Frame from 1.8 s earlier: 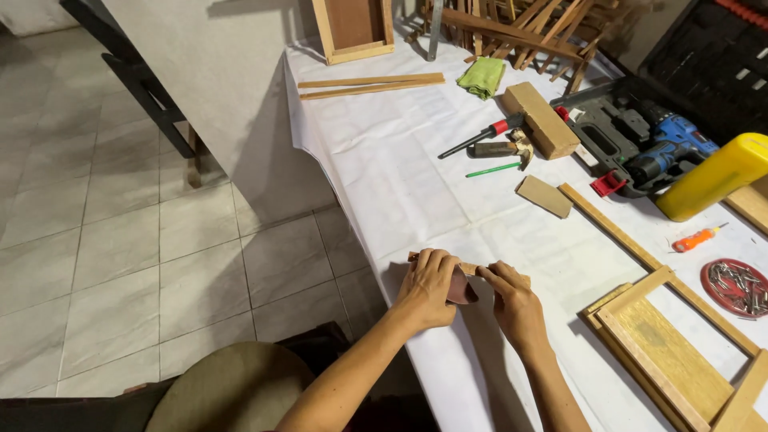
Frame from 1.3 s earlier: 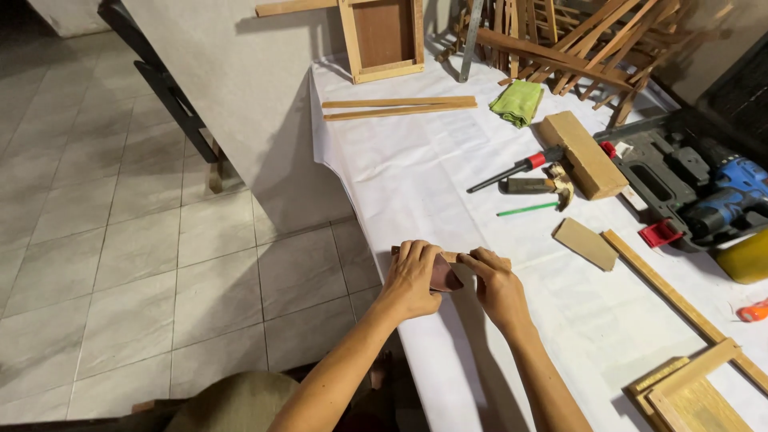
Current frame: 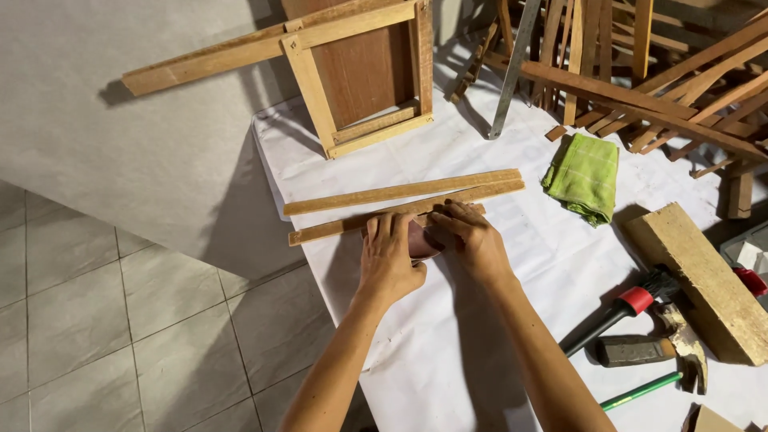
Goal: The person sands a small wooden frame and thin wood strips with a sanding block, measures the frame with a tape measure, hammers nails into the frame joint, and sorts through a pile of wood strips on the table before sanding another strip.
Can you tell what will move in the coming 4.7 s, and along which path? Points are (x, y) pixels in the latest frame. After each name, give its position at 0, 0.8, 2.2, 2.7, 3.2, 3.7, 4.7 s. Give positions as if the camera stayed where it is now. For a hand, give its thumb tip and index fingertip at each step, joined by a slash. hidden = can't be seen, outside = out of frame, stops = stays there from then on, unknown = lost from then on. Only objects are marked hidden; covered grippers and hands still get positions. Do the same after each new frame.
maroon folded sandpaper: (416, 239) (496, 278) (684, 355) (639, 321) stops
claw hammer: (662, 348) (662, 348) (662, 348) (662, 348) (655, 351) (645, 348) outside
left hand: (418, 265)/(411, 214) (493, 304)/(496, 242) (663, 387)/(703, 352) outside (666, 392)/(688, 371) (658, 378)/(685, 341) outside
right hand: (438, 235)/(433, 212) (516, 306)/(518, 267) (697, 409)/(715, 378) outside outside/(730, 419) (686, 420)/(713, 393) outside

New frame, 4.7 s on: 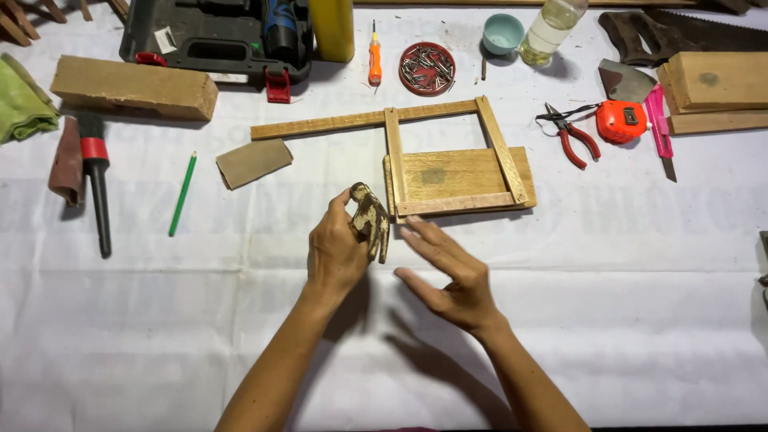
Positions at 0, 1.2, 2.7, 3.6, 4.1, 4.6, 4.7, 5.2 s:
claw hammer: (364, 224) (392, 206) (394, 203) (400, 200) (401, 198) (439, 178) (480, 161) (633, 116)
left hand: (370, 222)/(346, 188) (385, 205)/(394, 193) (404, 202)/(396, 201) (411, 200)/(402, 199) (413, 200)/(402, 199) (445, 182)/(438, 176) (477, 173)/(476, 161) (622, 138)/(613, 118)
right hand: (400, 272)/(406, 234) (487, 205)/(483, 182) (440, 212)/(434, 186) (424, 213)/(417, 193) (427, 209)/(421, 191) (500, 198)/(499, 175) (535, 185)/(536, 163) (639, 140)/(670, 97)

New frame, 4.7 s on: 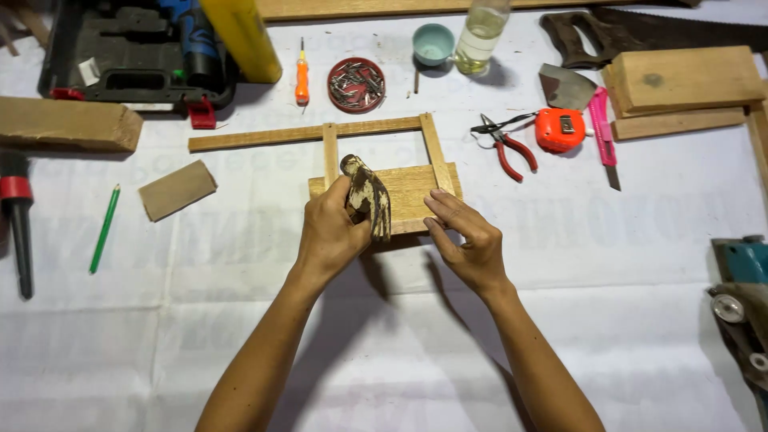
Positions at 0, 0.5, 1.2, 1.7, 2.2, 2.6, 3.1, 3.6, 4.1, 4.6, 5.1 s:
claw hammer: (365, 200) (518, 149) (512, 141) (304, 194) (282, 227) (279, 232) (266, 247) (261, 253) (249, 274) stops
orange tape measure: (559, 128) (554, 139) (543, 141) (353, 195) (336, 228) (330, 246) (332, 266) (326, 257) (312, 218) (316, 196) (327, 198)
left hand: (366, 212)/(362, 200) (529, 165)/(520, 145) (521, 168)/(507, 137) (338, 198)/(307, 182) (308, 240)/(301, 232) (292, 243)/(277, 232) (260, 258)/(240, 254) (257, 254)/(227, 247) (293, 211)/(269, 200) (317, 186)/(291, 171) (323, 190)/(294, 158)
right hand: (429, 222)/(427, 200) (563, 161)/(590, 117) (541, 145)/(543, 124) (381, 207)/(374, 179) (349, 219)/(340, 207) (336, 226)/(326, 221) (324, 243)/(316, 245) (319, 231)/(311, 234) (306, 170)/(299, 171) (328, 131)/(321, 130) (328, 126)/(318, 128)

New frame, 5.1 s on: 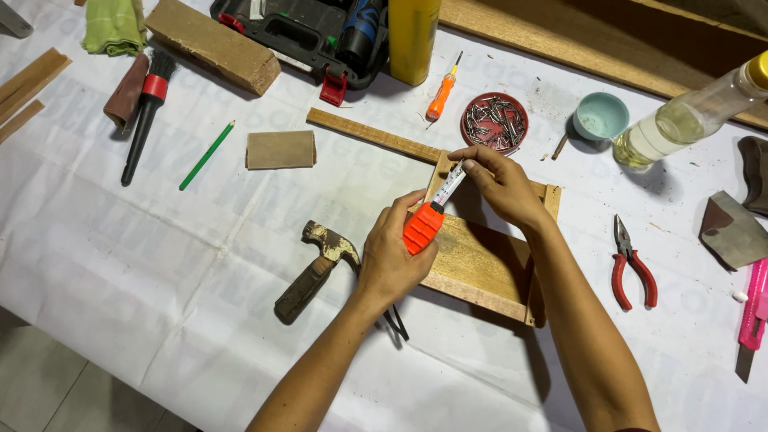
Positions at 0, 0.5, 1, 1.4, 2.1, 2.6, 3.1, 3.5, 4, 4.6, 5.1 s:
orange tape measure: (422, 227) (390, 247) (392, 245) (399, 226) (429, 210) (411, 257) (394, 292) (393, 297) (394, 300) stops
small open wooden frame with one long rail: (478, 224) (478, 224) (475, 229) (475, 241) stops
left hand: (431, 238)/(418, 192) (408, 259)/(398, 217) (407, 260)/(401, 221) (415, 244)/(407, 212) (444, 225)/(428, 211) (421, 262)/(403, 232) (403, 292)/(386, 257) (400, 301)/(384, 264) (400, 305)/(385, 267) (401, 308)/(385, 268) (399, 309)/(384, 274)
right hand: (465, 163)/(452, 159) (509, 228)/(524, 205) (525, 273)/(549, 244) (505, 247)/(516, 227) (478, 179)/(478, 169) (468, 170)/(463, 151) (460, 170)/(454, 153) stops

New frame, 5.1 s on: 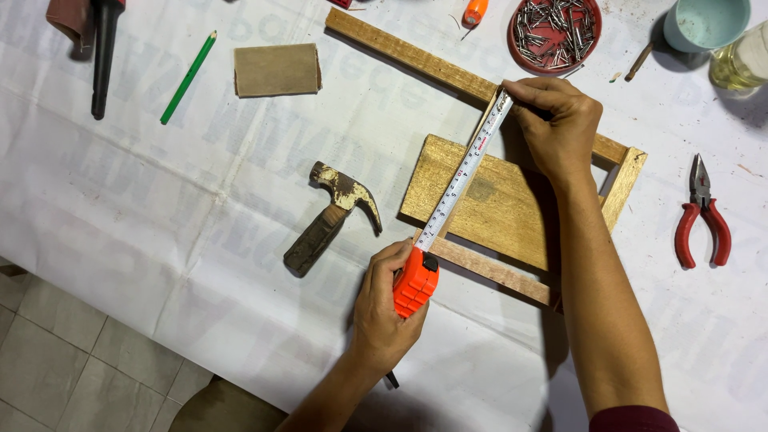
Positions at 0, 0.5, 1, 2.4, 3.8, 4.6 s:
orange tape measure: (415, 282) (417, 284) (414, 279) (606, 248) outside outside
left hand: (424, 288)/(407, 251) (426, 292)/(408, 254) (423, 291)/(404, 255) (641, 356)/(642, 289) (762, 155)/(767, 126) (559, 35)/(584, 16)
right hand: (512, 103)/(509, 85) (511, 106)/(507, 88) (511, 106)/(509, 84) (642, 369)/(662, 338) outside (609, 86)/(603, 49)

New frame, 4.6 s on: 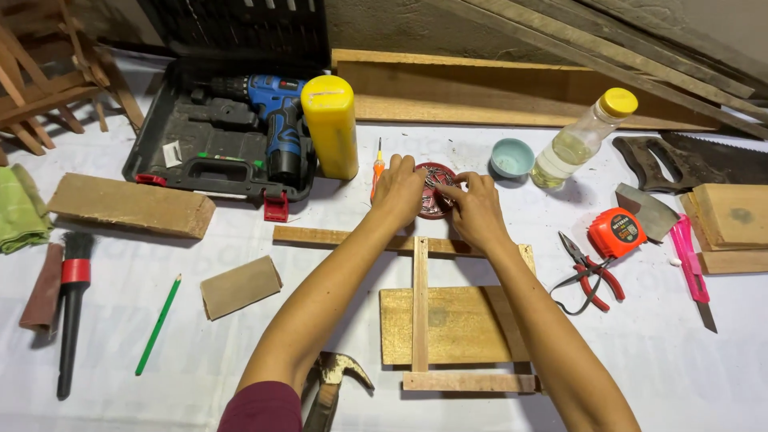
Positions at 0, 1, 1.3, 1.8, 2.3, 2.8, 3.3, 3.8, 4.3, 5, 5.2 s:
small metal nail: hidden hidden hidden hidden hidden (430, 185) (429, 225) (418, 326) (408, 380) (404, 365) (403, 364)
left hand: (412, 190)/(420, 177) (411, 188)/(417, 185) (425, 190)/(428, 190) (415, 188)/(418, 187) (415, 187)/(417, 186) (428, 187)/(420, 186) (424, 224)/(428, 221) (411, 325)/(404, 321) (405, 378)/(401, 375) (397, 362)/(398, 357) (397, 361)/(398, 356)
right hand: (455, 206)/(439, 189) (460, 200)/(445, 188) (461, 204)/(445, 193) (459, 206)/(442, 192) (455, 207)/(436, 190) (442, 197)/(436, 181) (436, 231)/(438, 227) (437, 346)/(436, 327) (439, 405)/(438, 377) (439, 383)/(436, 359) (438, 383)/(434, 359)

